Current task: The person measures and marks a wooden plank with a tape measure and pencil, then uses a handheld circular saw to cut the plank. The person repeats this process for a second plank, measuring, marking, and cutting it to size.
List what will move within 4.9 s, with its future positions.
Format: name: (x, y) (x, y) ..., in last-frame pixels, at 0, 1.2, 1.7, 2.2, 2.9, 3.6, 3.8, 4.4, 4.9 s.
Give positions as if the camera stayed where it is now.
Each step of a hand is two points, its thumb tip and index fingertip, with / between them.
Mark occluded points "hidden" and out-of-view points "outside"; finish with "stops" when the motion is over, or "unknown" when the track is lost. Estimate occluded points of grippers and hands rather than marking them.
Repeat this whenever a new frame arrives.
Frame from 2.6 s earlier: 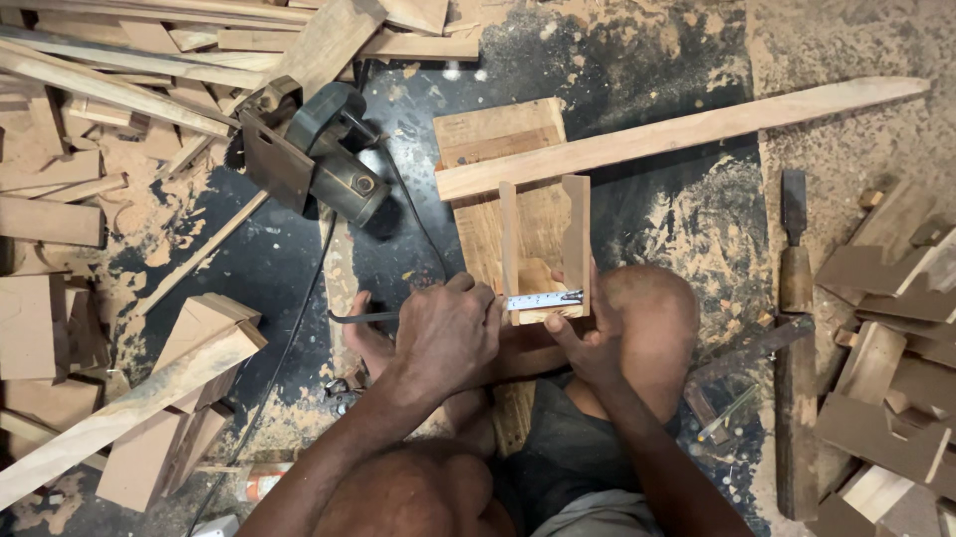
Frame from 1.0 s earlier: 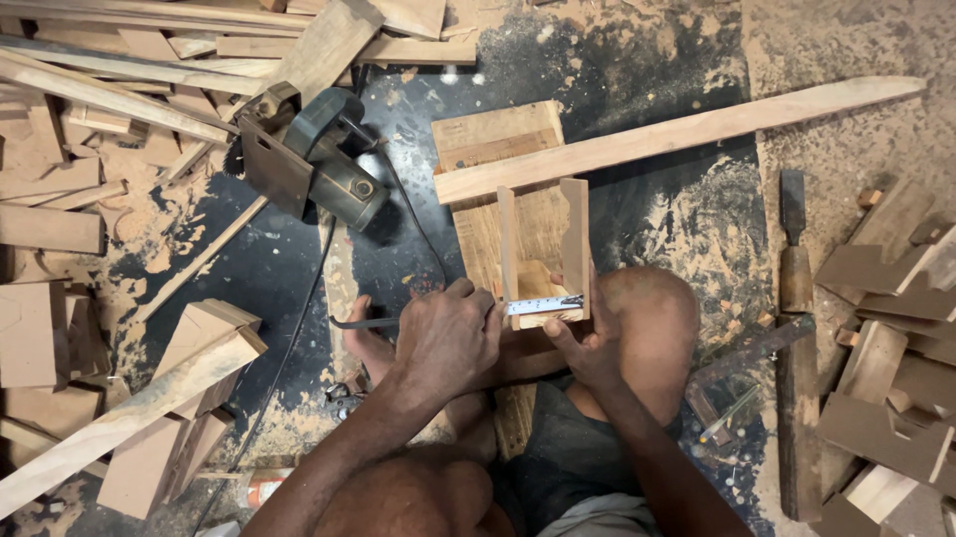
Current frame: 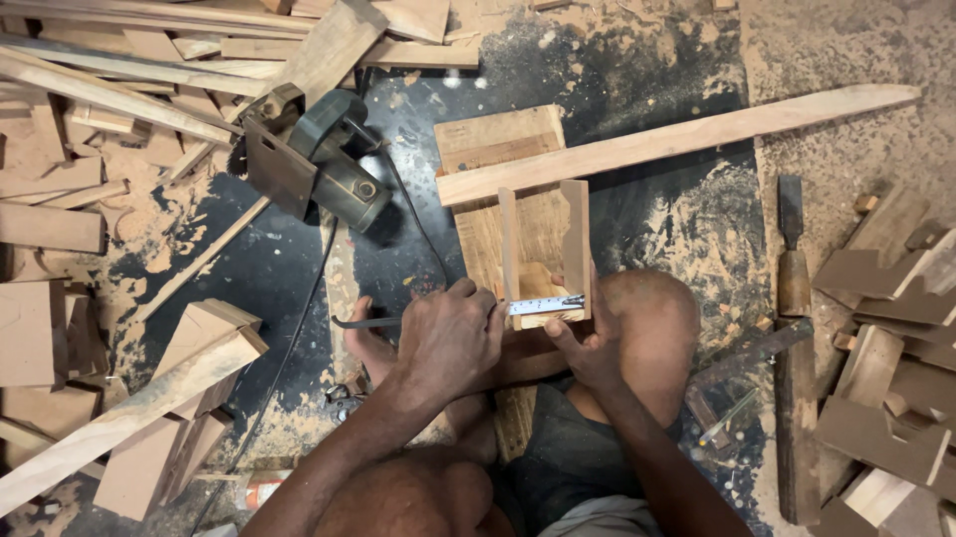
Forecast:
left hand: (499, 308)/(483, 317) (498, 306)/(478, 313) (496, 306)/(478, 313) (496, 305)/(477, 312) (500, 299)/(479, 305) (506, 297)/(489, 307) stops
right hand: (549, 321)/(586, 262) (546, 317)/(585, 258) (545, 318)/(583, 258) (545, 316)/(583, 256) (548, 311)/(584, 252) (554, 310)/(588, 252) (555, 307)/(590, 251) (552, 300)/(589, 245) (550, 301)/(587, 246)

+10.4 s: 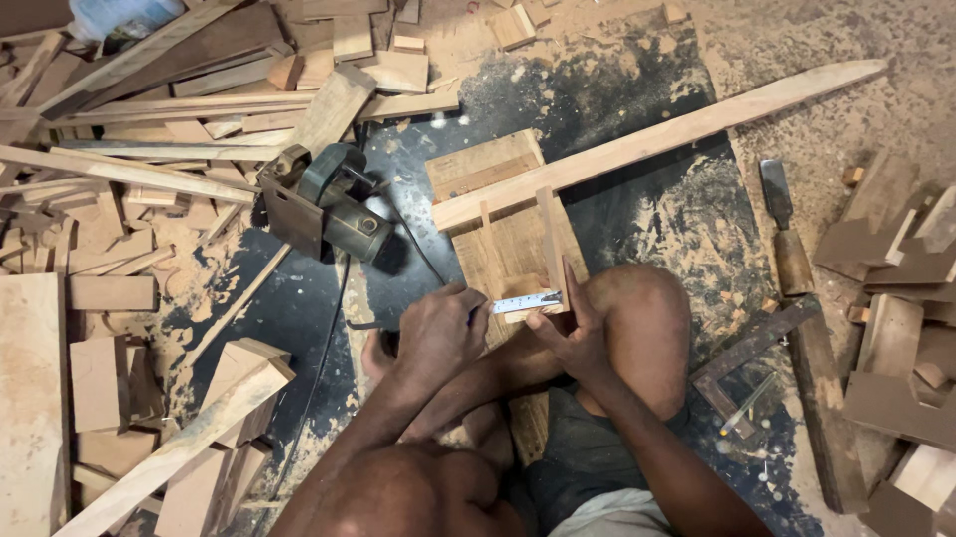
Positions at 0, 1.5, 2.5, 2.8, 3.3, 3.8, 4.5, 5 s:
U-shaped wooden bracket: (527, 265) (537, 263) (540, 263) (540, 261) (538, 259) (535, 260) (742, 197) (721, 222)
blue and white tape measure: (484, 309) (489, 305) (492, 307) (492, 305) (492, 302) (491, 303) (432, 301) (446, 325)
left hand: (486, 307)/(481, 310) (489, 303)/(482, 309) (492, 305)/(483, 313) (492, 304)/(481, 312) (492, 301)/(483, 308) (494, 301)/(485, 309) (431, 282)/(438, 280) (443, 291)/(451, 285)
right hand: (532, 317)/(566, 260) (539, 314)/(566, 262) (542, 315)/(571, 263) (541, 313)/(570, 263) (543, 310)/(572, 259) (542, 312)/(569, 260) (677, 236)/(734, 204) (662, 242)/(733, 218)

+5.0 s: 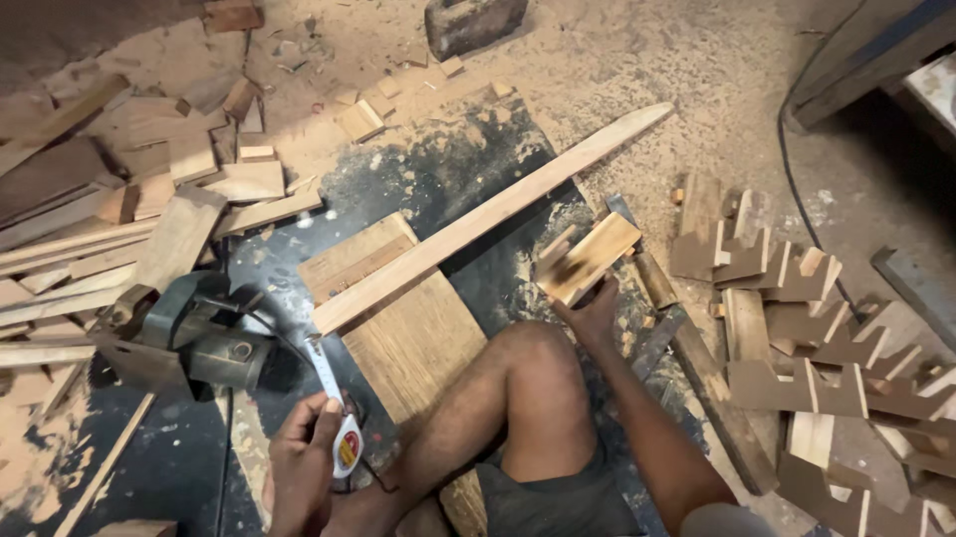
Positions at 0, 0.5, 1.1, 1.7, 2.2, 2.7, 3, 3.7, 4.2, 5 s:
blue and white tape measure: (345, 440) (271, 444) (401, 322) (375, 278) (379, 277) (380, 277) (380, 274) (386, 266) (385, 276) (384, 280)
left hand: (333, 404)/(342, 394) (236, 412)/(246, 405) (378, 315)/(383, 319) (360, 291)/(369, 288) (399, 312)/(341, 300) (403, 316)/(371, 284) (405, 312)/(380, 279) (400, 309)/(381, 281) (401, 321)/(381, 292) (414, 325)/(381, 293)
right hand: (542, 292)/(595, 255) (559, 308)/(581, 279) (383, 328)/(370, 308) (355, 280)/(362, 273) (362, 280)/(367, 272) (359, 275)/(366, 267) (361, 266)/(367, 264) (371, 255)/(369, 236) (606, 344)/(604, 333) (612, 407)/(633, 391)

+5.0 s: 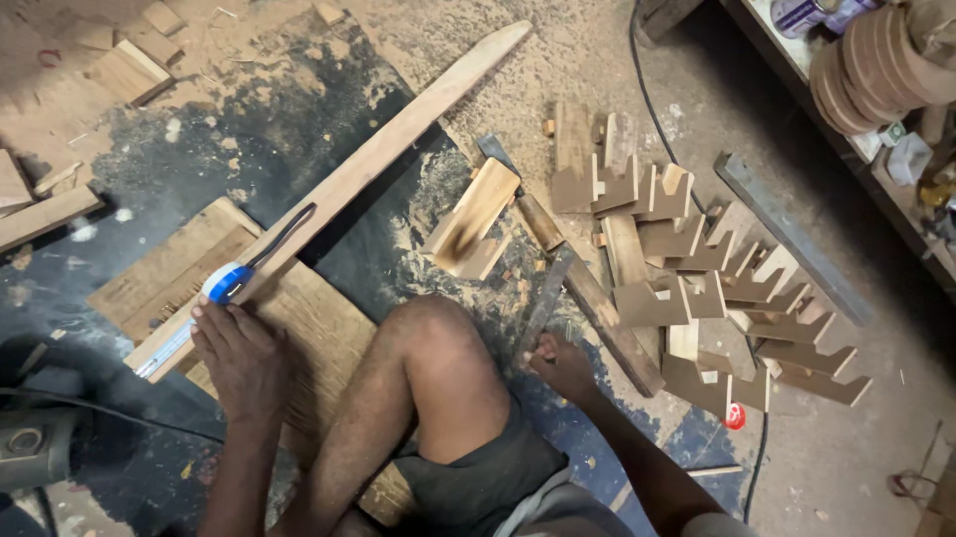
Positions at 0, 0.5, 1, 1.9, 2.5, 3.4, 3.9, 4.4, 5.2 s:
blue and white tape measure: (226, 283) (228, 276) (235, 263) (235, 262) (239, 267) (233, 268) (232, 268) stops
yellow-tipped pencil: hidden hidden (434, 280) (207, 243) (204, 242) (203, 245) (209, 244) (212, 245) (237, 242)
left hand: (282, 327)/(225, 300) (245, 316)/(226, 292) (263, 314)/(232, 292) (267, 312)/(242, 291) (276, 316)/(244, 288) (272, 315)/(239, 288) (270, 315)/(235, 287) (268, 315)/(232, 286) (258, 314)/(231, 293)
right hand: (518, 356)/(536, 333) (553, 349)/(556, 334) (457, 305)/(433, 246) (188, 281)/(182, 274) (183, 280)/(184, 278) (184, 283)/(186, 279) (190, 283)/(192, 279) (196, 280)/(201, 277) (192, 249)/(195, 245)

